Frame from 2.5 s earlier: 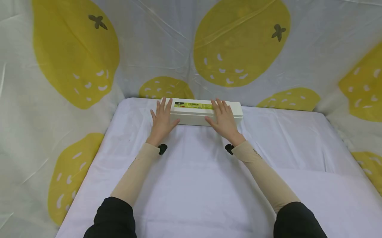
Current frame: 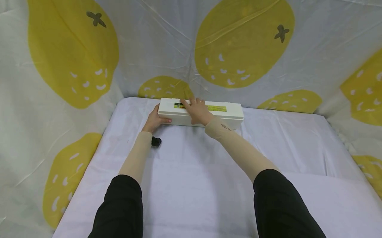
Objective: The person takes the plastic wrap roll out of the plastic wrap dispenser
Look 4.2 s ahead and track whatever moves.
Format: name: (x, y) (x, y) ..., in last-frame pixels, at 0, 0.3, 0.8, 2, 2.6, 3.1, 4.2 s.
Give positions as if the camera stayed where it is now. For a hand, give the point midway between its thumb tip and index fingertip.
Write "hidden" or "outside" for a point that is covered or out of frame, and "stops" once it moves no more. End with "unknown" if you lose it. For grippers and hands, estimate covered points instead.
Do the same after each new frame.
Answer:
white dispenser lid with green label: (201, 108) (201, 109) (201, 107) (201, 105) (204, 102) (211, 103) (231, 105)
right hand: (190, 111) (189, 109) (191, 106) (193, 106) (194, 104) (200, 105) (221, 107)

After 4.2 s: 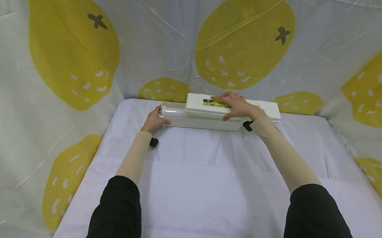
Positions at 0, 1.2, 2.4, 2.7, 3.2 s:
white dispenser lid with green label: (232, 106) (251, 110) (272, 116) (275, 117) (283, 120)
right hand: (222, 109) (241, 111) (261, 115) (267, 115) (275, 118)

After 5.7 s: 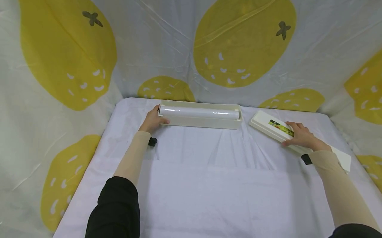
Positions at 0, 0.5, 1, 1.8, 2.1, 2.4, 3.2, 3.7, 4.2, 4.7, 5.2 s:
right hand: (289, 134) (287, 135) (286, 135) (286, 125) (276, 114) (263, 108) (236, 105) (227, 105) (214, 106) (203, 109) (196, 112)

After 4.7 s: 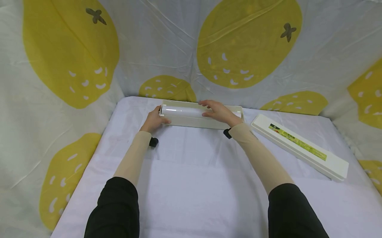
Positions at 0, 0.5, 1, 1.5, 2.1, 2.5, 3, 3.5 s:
plastic wrap roll: (202, 113) (202, 113) (202, 113) (203, 110) (202, 110) (204, 108) (206, 109) (210, 108)

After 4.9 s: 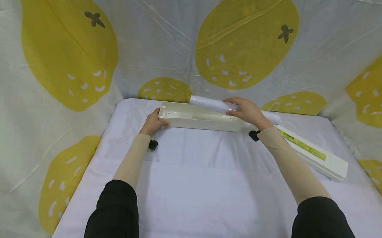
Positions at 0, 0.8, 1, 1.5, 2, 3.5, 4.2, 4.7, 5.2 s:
plastic wrap roll: (235, 110) (253, 116) (258, 117) (272, 122) (283, 128) (296, 140) (291, 144) (289, 148) (286, 149)
right hand: (229, 108) (246, 113) (251, 114) (265, 118) (276, 122) (289, 133) (285, 140) (284, 143) (282, 145)

